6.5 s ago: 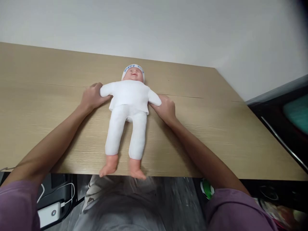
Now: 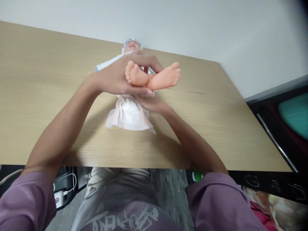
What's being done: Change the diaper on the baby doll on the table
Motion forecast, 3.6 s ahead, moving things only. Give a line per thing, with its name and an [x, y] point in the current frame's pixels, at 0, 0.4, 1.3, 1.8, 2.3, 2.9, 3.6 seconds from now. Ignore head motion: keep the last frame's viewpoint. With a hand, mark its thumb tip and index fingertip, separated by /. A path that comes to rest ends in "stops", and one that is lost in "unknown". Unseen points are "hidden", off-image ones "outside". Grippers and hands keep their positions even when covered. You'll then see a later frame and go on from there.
baby doll in white outfit and hat: [136, 74] [134, 82] [132, 81] stops
white diaper with orange print: hidden [133, 118] [133, 118] [136, 89] [133, 82] [133, 86] [133, 87]
left hand: [153, 98]/[159, 83] [137, 120]/[142, 104] [122, 129]/[124, 110] [122, 72]/[120, 77] [125, 62]/[121, 73] [149, 76]/[147, 72] [148, 89]/[147, 75]

